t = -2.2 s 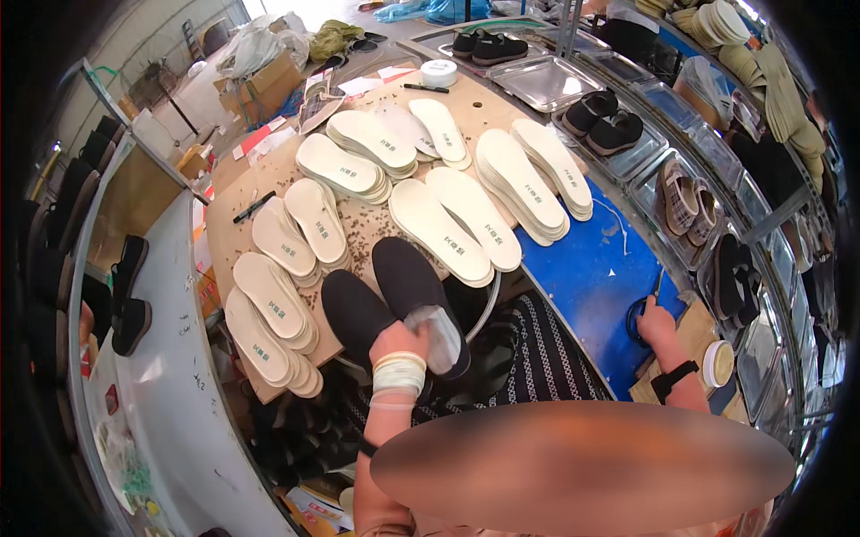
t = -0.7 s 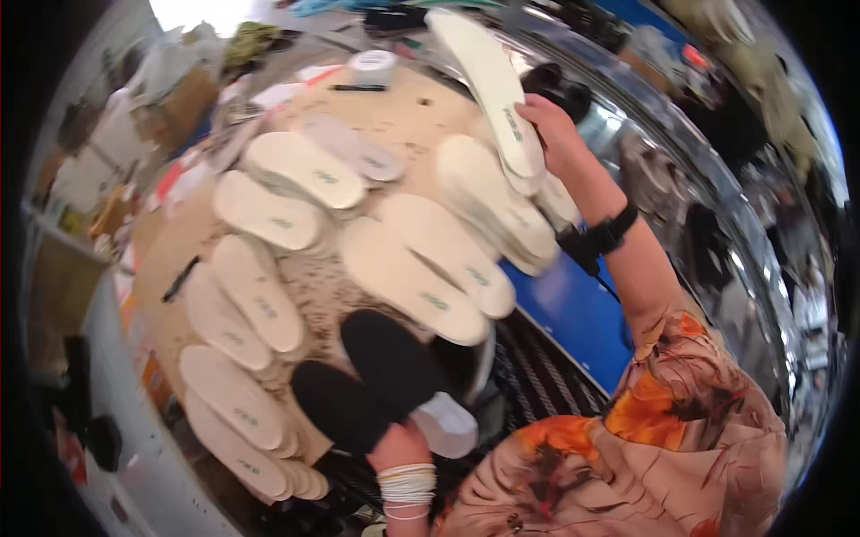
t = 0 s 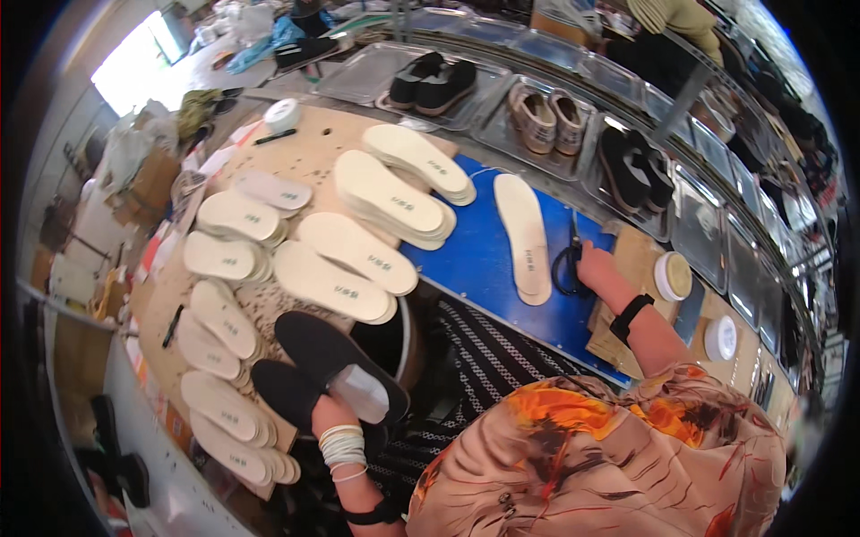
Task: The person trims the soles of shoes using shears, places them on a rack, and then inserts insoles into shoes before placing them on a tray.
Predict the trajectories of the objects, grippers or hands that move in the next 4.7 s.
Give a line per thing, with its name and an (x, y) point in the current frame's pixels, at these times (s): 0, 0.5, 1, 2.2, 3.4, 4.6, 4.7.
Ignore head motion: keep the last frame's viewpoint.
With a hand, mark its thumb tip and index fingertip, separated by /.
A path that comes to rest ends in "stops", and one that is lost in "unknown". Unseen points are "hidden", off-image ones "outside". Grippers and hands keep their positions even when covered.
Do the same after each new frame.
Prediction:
pair of black slip-on shoes: (322, 376) (325, 381) (307, 380) (360, 484) (308, 458) (305, 395) (305, 395)
black-handled shears: (571, 262) (577, 234) (566, 256) (387, 408) (557, 261) hidden hidden
white insole: (390, 192) (395, 195) (522, 228) stops
left hand: (333, 387)/(335, 405) (333, 403)/(330, 413) (317, 390)/(315, 413) (353, 506)/(332, 487) (320, 435)/(307, 424) (219, 392)/(206, 385) (226, 375)/(210, 370)
right hand: (582, 262)/(590, 250) (457, 227)/(456, 215) (573, 284)/(584, 271) (413, 408)/(386, 383) (538, 242)/(545, 234) (256, 348)/(244, 339) (253, 349)/(241, 341)

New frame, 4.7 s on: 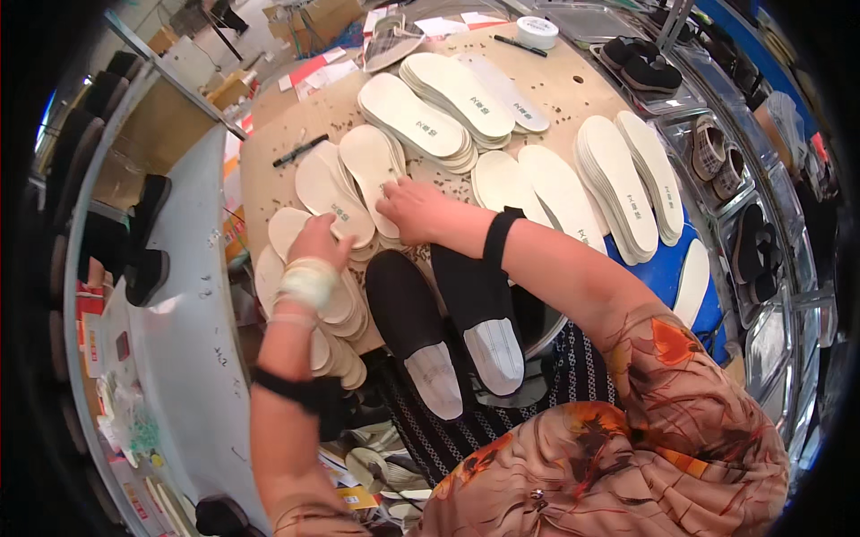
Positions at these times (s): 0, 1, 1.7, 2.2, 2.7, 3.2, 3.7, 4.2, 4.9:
pair of black slip-on shoes: (446, 322) (446, 322) (446, 322) (446, 322) (446, 322) (449, 323) (443, 309) (440, 305) (434, 298)
white insole: (332, 195) (398, 359) (406, 445) (416, 348) (413, 426) (429, 368) (435, 371) hidden hidden
white insole: (372, 172) (463, 323) (573, 377) (520, 347) (552, 381) (493, 342) (482, 344) (472, 351) (466, 341)
left hand: (352, 237)/(332, 220) (432, 446)/(431, 425) (384, 438)/(389, 437) (461, 392)/(406, 382) (427, 440)/(428, 440) (437, 403)/(430, 400) (446, 400)/(441, 389) (432, 357)/(428, 354) (441, 366)/(431, 358)
right hand: (403, 230)/(393, 213) (543, 411)/(531, 384) (572, 394)/(569, 396) (539, 397)/(554, 393) (554, 394)/(554, 401) (508, 390)/(509, 381) (483, 369)/(482, 363) (471, 341)/(473, 337) (481, 352)/(471, 337)

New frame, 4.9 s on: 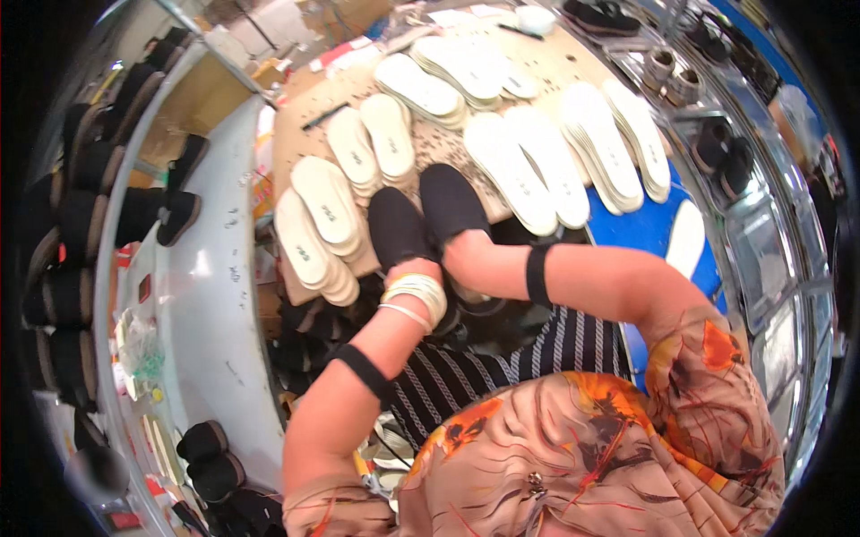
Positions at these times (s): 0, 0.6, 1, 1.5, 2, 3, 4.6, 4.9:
pair of black slip-on shoes: (430, 228) (427, 237) (289, 303) (197, 315) (290, 397) (293, 523) hidden hidden
pair of plaid slip-on shoes: (671, 77) (671, 77) (671, 77) (671, 77) hidden hidden hidden (532, 85)
left hand: (430, 286)/(423, 281) (420, 254)/(417, 255) (284, 286)/(294, 271) (183, 325)/(187, 322) (277, 438)/(270, 437) (237, 531)/(227, 526) (482, 288)/(478, 282) (464, 252)/(458, 243)
right hand: (470, 279)/(462, 267) (478, 247)/(478, 243) (495, 296)/(491, 290) (485, 259)/(480, 251) (429, 317)/(415, 308) (444, 361)/(437, 352) unknown

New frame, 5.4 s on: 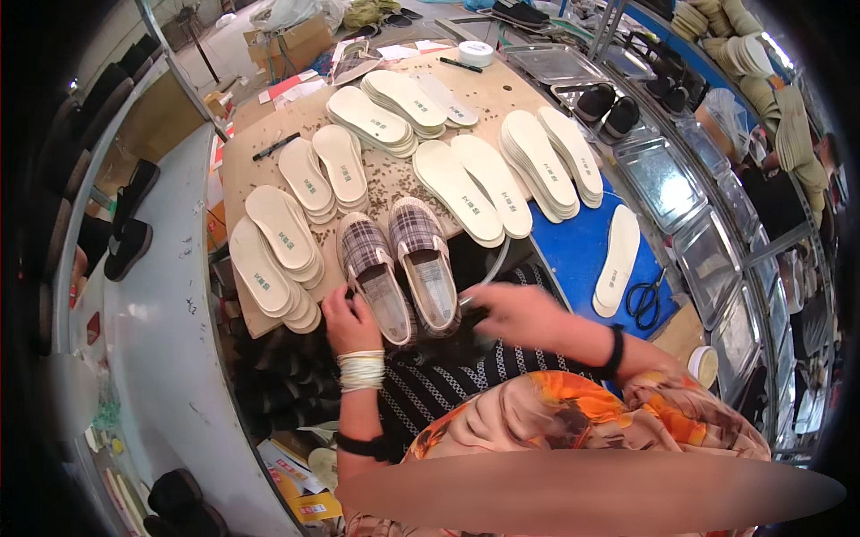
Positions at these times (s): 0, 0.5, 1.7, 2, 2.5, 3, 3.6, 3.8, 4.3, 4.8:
pair of plaid slip-on shoes: (400, 268) (418, 258) (382, 346) (382, 350) (372, 324) (336, 332) (349, 314) (344, 319) (297, 531) hidden
black-handled shears: (645, 301) (651, 300) (498, 266) (485, 278) (483, 294) (479, 295) (457, 304) (423, 312) (429, 434) (413, 393)
left hand: (357, 299)/(346, 291) (416, 279)/(416, 280) (357, 375)/(360, 350) (350, 376)/(353, 353) (340, 355)/(341, 342) (367, 341)/(363, 336) (392, 335)/(412, 344) (370, 324)/(399, 332) outside unknown
right hand: (489, 326)/(477, 296) (654, 300)/(663, 296) (491, 312)/(470, 267) (488, 317)/(474, 283) (491, 332)/(479, 299) (488, 335)/(479, 302) (465, 340)/(450, 307) (446, 340)/(425, 308) (450, 355)/(395, 301) (419, 391)/(389, 357)

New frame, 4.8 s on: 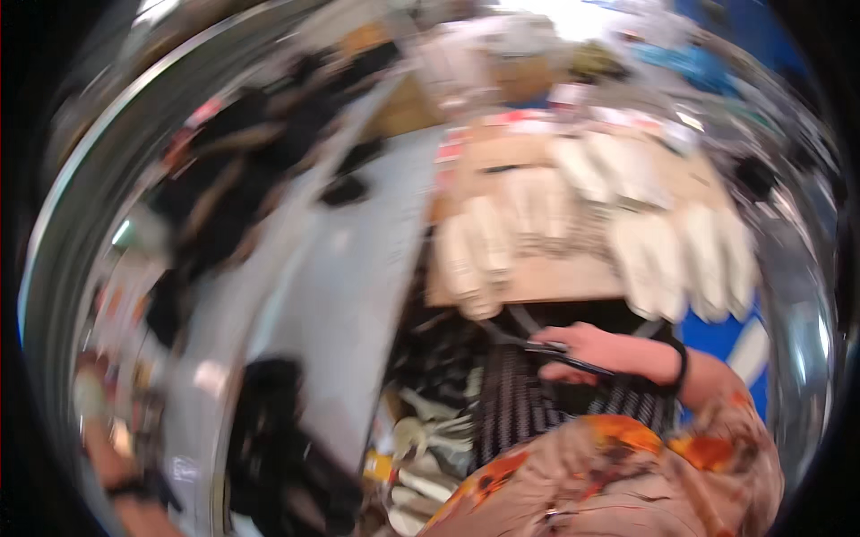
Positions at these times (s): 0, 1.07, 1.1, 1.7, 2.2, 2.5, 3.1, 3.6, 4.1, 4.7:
pair of black slip-on shoes: (752, 175) (731, 164) (731, 164) (693, 171) (568, 302) (565, 301) (518, 364) (521, 342) (530, 343) (522, 317)
black-handled shears: (554, 352) hidden hidden (697, 142) (558, 360) (632, 332) (614, 321) (616, 346) (625, 346) (736, 420)
left hand: (93, 373)/(91, 369) (544, 397)/(556, 382) (545, 397)/(557, 381) (581, 332)/(581, 320) (535, 323)/(523, 310) (567, 318)/(552, 326) (491, 371)/(500, 348) (489, 351)/(495, 334) (497, 353)/(501, 340) (540, 330)/(547, 315)
right hand: (544, 382)/(535, 354) (722, 149)/(728, 135) (722, 149)/(727, 137) (704, 189)/(719, 155) (565, 379)/(557, 343) (621, 354)/(622, 335) (607, 362)/(608, 325) (614, 386)/(615, 349) (620, 382)/(623, 355) (739, 418)/(751, 422)

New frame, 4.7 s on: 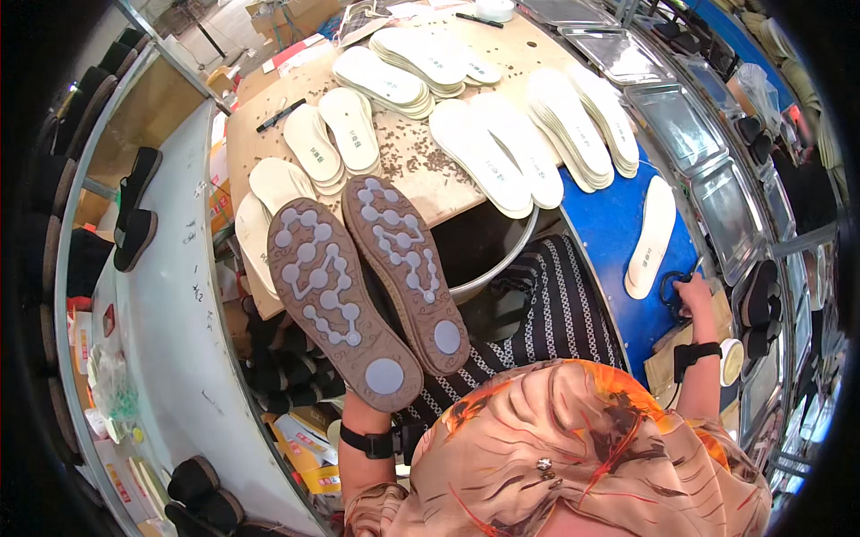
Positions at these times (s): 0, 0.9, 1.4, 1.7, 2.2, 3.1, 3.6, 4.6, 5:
pair of black slip-on shoes: (370, 289) (391, 254) (391, 254) (391, 254) (391, 254) (391, 254) (396, 231) (403, 221) (407, 236)
white insole: (254, 242) (255, 245) (256, 237) (235, 217) (399, 257) (386, 353) (382, 296) hidden hidden
white insole: (278, 184) (276, 201) (283, 196) (305, 122) (409, 244) (527, 293) (451, 268) (456, 259) (458, 257)
left hand: (402, 287)/(403, 262) (284, 280)/(268, 267) (291, 271)/(282, 263) (248, 270)/(232, 241) (433, 295)/(385, 264) (395, 338)/(402, 353) (393, 307)/(382, 310) (424, 258)/(412, 248) (422, 254)/(411, 254)
right hand: (677, 282)/(691, 281) (325, 234)/(317, 217) (310, 237)/(306, 229) (359, 118)/(348, 112) (448, 293)/(450, 226) (525, 279)/(524, 292) (467, 287)/(476, 284) (467, 254)/(463, 240) (469, 220)/(464, 216)

